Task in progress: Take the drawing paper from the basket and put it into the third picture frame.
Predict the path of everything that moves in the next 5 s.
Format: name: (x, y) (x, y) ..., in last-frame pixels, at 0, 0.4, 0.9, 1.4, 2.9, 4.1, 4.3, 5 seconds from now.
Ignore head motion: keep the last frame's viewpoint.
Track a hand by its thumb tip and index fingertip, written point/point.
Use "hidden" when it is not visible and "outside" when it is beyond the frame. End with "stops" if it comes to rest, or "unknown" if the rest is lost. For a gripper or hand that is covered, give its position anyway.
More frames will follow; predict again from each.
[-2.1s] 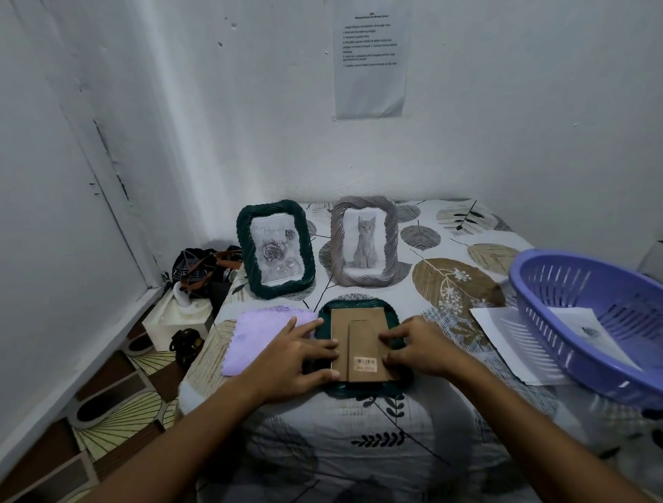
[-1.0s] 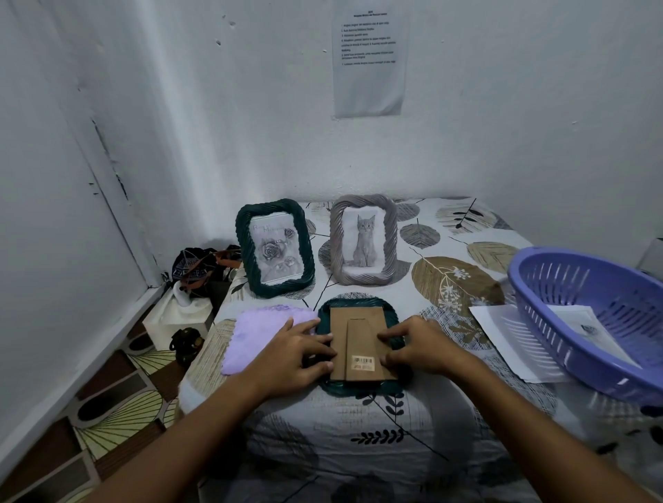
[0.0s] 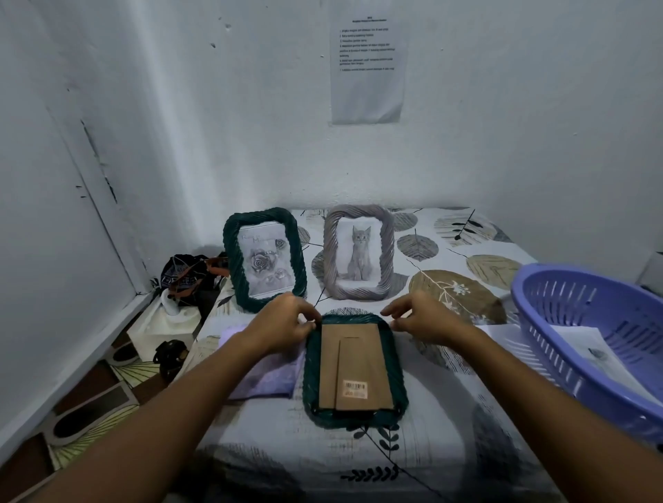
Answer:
left hand: (315, 320)/(322, 316) (317, 322)/(326, 317) (318, 326)/(325, 321) (320, 325)/(325, 320) (321, 325)/(323, 321) (340, 418)/(315, 398) (335, 413)/(313, 391) (338, 414)/(319, 389)
right hand: (391, 324)/(381, 312) (384, 325)/(374, 317) (382, 325)/(374, 319) (379, 325)/(373, 319) (379, 321)/(375, 320) (378, 416)/(399, 395) (377, 414)/(398, 392) (378, 415)/(392, 392)

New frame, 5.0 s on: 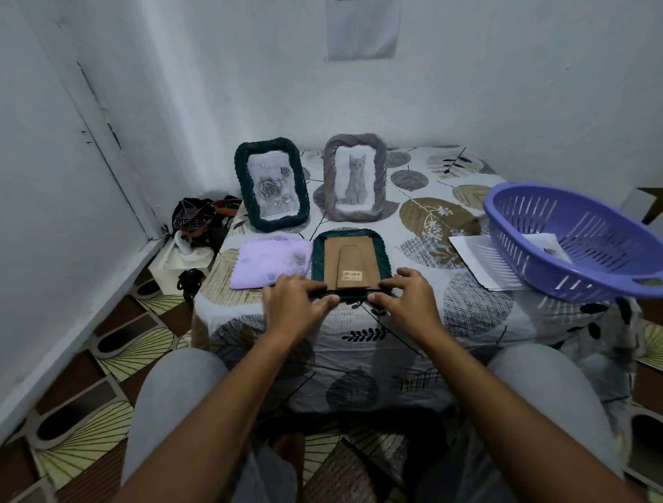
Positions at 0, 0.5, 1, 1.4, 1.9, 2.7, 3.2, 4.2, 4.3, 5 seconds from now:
green picture frame with scribbled glass: (351, 263) (351, 263) (351, 263) (351, 263) (353, 264) (363, 242) (374, 231) (363, 256) (362, 256) (357, 255)
left hand: (339, 291)/(324, 278) (340, 291)/(327, 279) (340, 292)/(328, 280) (340, 289)/(330, 280) (346, 246)/(334, 237) (361, 207)/(364, 220) (348, 198)/(366, 205) (326, 228)/(328, 241) (326, 226)/(329, 243) (325, 218)/(324, 234)
right hand: (370, 293)/(381, 280) (371, 294)/(380, 281) (369, 296)/(387, 269) (368, 295)/(386, 267) (393, 259)/(393, 255) (385, 222)/(387, 215) (372, 190)/(370, 185) (395, 255)/(389, 246) (393, 253)/(390, 243) (389, 246)/(390, 247)

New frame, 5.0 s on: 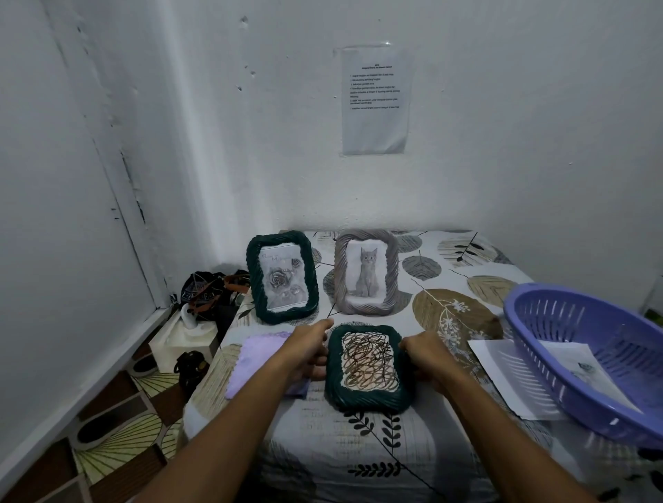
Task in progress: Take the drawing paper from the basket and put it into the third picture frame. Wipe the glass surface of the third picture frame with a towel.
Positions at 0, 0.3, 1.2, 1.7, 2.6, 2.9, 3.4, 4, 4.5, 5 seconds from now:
lavender towel: (263, 363) (263, 363) (273, 365) (268, 365) (265, 361) (279, 353) (390, 339) (388, 324) (380, 332) (383, 333)
left hand: (334, 319)/(332, 336) (338, 320)/(338, 338) (251, 328)/(253, 342) (245, 332)/(249, 349) (237, 337)/(246, 350) (247, 332)/(260, 345) (332, 312)/(340, 320) (367, 403)/(340, 340) (362, 410)/(342, 346) (361, 409)/(336, 339)
right hand: (403, 353)/(403, 354) (405, 351)/(399, 352) (319, 350)/(318, 352) (298, 351)/(300, 352) (271, 329)/(271, 340) (281, 333)/(275, 341) (411, 314)/(393, 316) (383, 311)/(382, 305) (371, 335)/(380, 322) (374, 340)/(382, 323)

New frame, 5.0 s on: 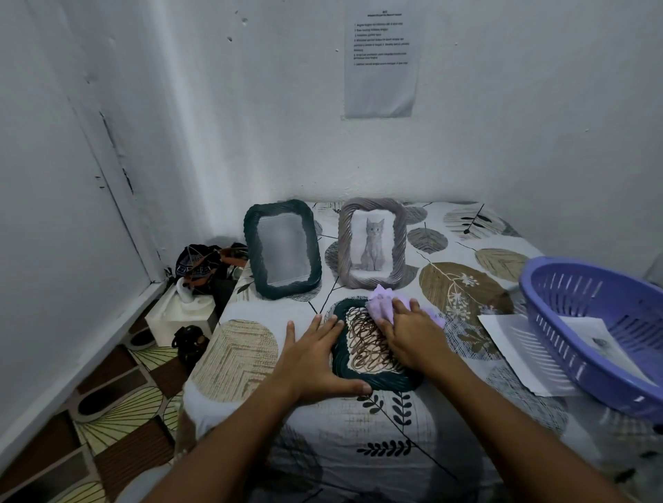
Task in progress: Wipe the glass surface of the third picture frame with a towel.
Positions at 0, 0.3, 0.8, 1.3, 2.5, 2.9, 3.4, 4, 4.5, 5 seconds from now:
lavender towel: (392, 308) (385, 306) (389, 304) (380, 305) (383, 303) (368, 303) (365, 304) (365, 310) (365, 308) (367, 326)
right hand: (382, 315)/(389, 298) (373, 314)/(379, 299) (384, 312)/(387, 294) (370, 310)/(374, 300) (374, 306)/(383, 306) (361, 307)/(370, 308) (355, 309)/(358, 304) (354, 315)/(353, 309) (352, 315)/(349, 306) (357, 335)/(355, 330)

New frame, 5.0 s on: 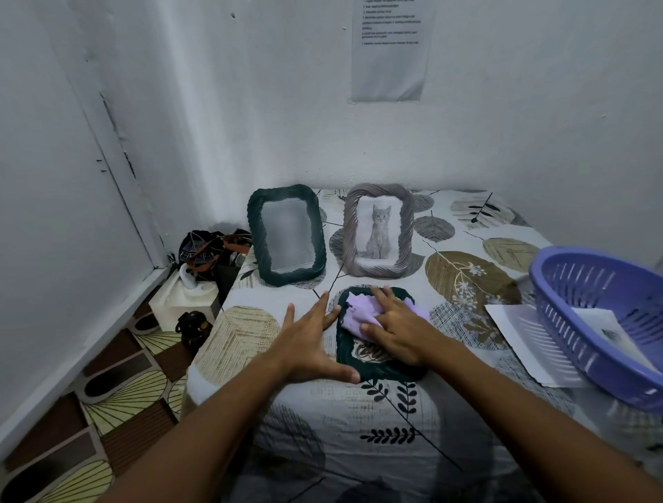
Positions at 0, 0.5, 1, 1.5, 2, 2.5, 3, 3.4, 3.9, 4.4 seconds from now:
lavender towel: (372, 314) (376, 339) (377, 340) (377, 342) (375, 324) (377, 336) (382, 342) (405, 345) (403, 307) (409, 333)
left hand: (367, 377)/(339, 294) (367, 382)/(335, 289) (364, 375)/(334, 291) (366, 380)/(336, 291) (367, 379)/(337, 293) (368, 377)/(337, 292) (369, 373)/(340, 294) (367, 373)/(345, 301) stops
right hand: (362, 323)/(359, 318) (370, 351)/(362, 349) (369, 350)/(361, 347) (370, 349)/(365, 344) (370, 334)/(364, 334) (369, 347)/(366, 351) (375, 349)/(376, 348) (412, 343)/(406, 342) (401, 312)/(414, 327) (409, 342)/(418, 361)

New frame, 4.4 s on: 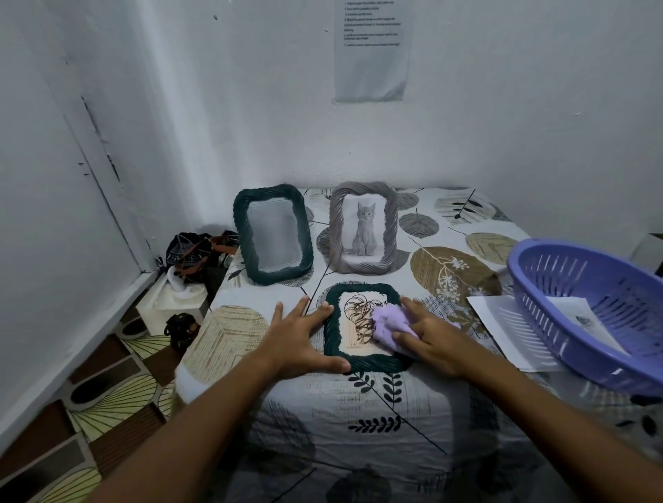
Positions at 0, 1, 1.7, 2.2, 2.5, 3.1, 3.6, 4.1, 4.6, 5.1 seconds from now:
lavender towel: (394, 326) (394, 312) (386, 289) (367, 287) (355, 295) (350, 289) (375, 288) (356, 303) (363, 293) (366, 302)
right hand: (394, 334)/(403, 352) (385, 318)/(392, 332) (376, 288)/(377, 287) (353, 285)/(361, 289) (347, 302)/(348, 303) (347, 292)/(352, 292) (372, 291)/(378, 295) (347, 312)/(357, 318) (353, 304)/(359, 308) (363, 314)/(360, 307)

